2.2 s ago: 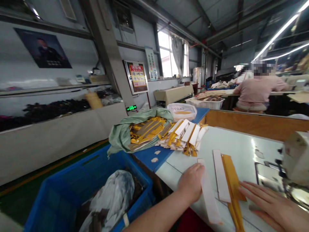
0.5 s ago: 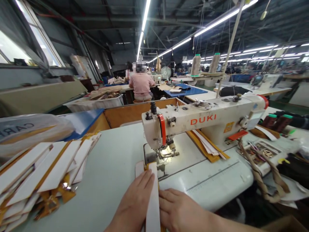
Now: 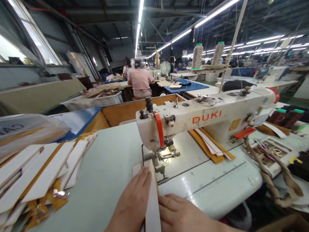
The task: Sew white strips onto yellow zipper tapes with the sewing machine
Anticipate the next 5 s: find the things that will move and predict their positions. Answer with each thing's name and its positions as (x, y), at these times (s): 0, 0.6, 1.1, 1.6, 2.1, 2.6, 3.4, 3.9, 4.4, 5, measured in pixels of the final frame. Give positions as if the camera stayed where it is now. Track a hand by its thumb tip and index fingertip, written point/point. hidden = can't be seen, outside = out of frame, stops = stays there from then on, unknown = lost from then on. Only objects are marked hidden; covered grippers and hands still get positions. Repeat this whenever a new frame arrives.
white strip: (153, 205) (152, 199) (151, 197) (151, 198) (152, 203) (153, 209) (158, 209) (164, 196) (164, 194) (167, 195)
yellow zipper tape with white facing: (143, 197) (143, 192) (143, 191) (144, 194) (144, 208) (143, 217) (150, 211) (157, 199) (157, 197) (155, 188)
left hand: (142, 189)/(152, 174) (143, 189)/(152, 173) (141, 188)/(153, 169) (141, 190)/(154, 171) (144, 189)/(155, 172) (148, 184)/(156, 172) (152, 186)/(159, 174) (158, 176)/(165, 164) (160, 173)/(164, 164) (165, 210)/(168, 192)
right hand: outside/(154, 221) (154, 226)/(152, 219) unknown

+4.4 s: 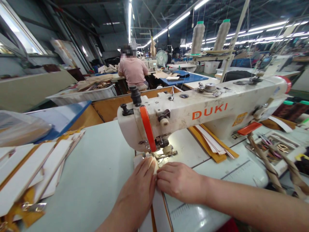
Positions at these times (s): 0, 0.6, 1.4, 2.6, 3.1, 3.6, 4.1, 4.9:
white strip: (159, 201) (162, 203) (162, 202) (161, 199) (159, 197) (157, 187) (153, 166) (143, 155)
yellow zipper tape with white facing: (151, 204) (149, 195) (152, 206) (151, 201) (150, 199) (149, 188) (145, 165) (137, 158)
left hand: (154, 177)/(160, 165) (160, 222)/(163, 199) outside outside unknown
right hand: (157, 187)/(163, 188) (171, 201)/(163, 194) outside outside outside (177, 221)/(176, 221) (164, 180)/(164, 180) (164, 170)/(162, 172)

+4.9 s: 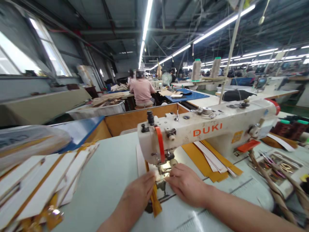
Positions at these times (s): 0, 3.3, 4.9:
yellow zipper tape with white facing: (146, 169) outside (2, 215)
left hand: (151, 184)/(158, 180) outside outside
right hand: (171, 182)/(168, 184) outside unknown

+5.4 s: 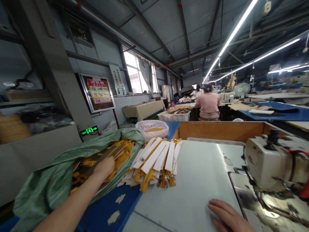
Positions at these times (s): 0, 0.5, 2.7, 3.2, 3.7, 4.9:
yellow zipper tape: (104, 160) (136, 141) (255, 207) (280, 223) (260, 215) outside
left hand: (118, 159)/(114, 160) (138, 142)/(143, 141) (240, 221)/(256, 221) unknown

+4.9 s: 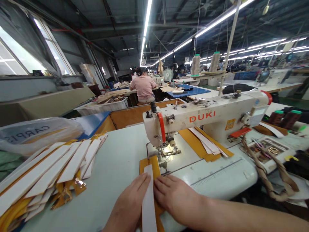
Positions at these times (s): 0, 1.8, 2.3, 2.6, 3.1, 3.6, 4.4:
yellow zipper tape: (152, 193) (153, 180) (152, 202) (151, 205) (156, 195) (161, 188) (161, 192)
white strip: (148, 203) (158, 186) (160, 193) (161, 196) (162, 193) (166, 186) (168, 188)
left hand: (141, 191)/(152, 178) (149, 180)/(159, 168) (151, 178)/(159, 168) (153, 178)/(162, 169) (156, 177)/(163, 167) (159, 168)/(166, 160) (161, 169)/(165, 158)
right hand: (157, 201)/(152, 188) (160, 206)/(153, 202) (163, 200)/(163, 192) (161, 186)/(163, 187) (162, 185)/(165, 186) (165, 175)/(168, 175) (167, 176)/(167, 174)

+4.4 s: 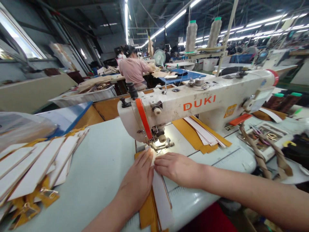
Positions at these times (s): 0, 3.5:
yellow zipper tape: (151, 197) (142, 159)
white strip: (159, 189) (152, 161)
left hand: (151, 168)/(156, 155) (149, 185)/(158, 179)
right hand: (158, 176)/(158, 173) (162, 175)/(165, 177)

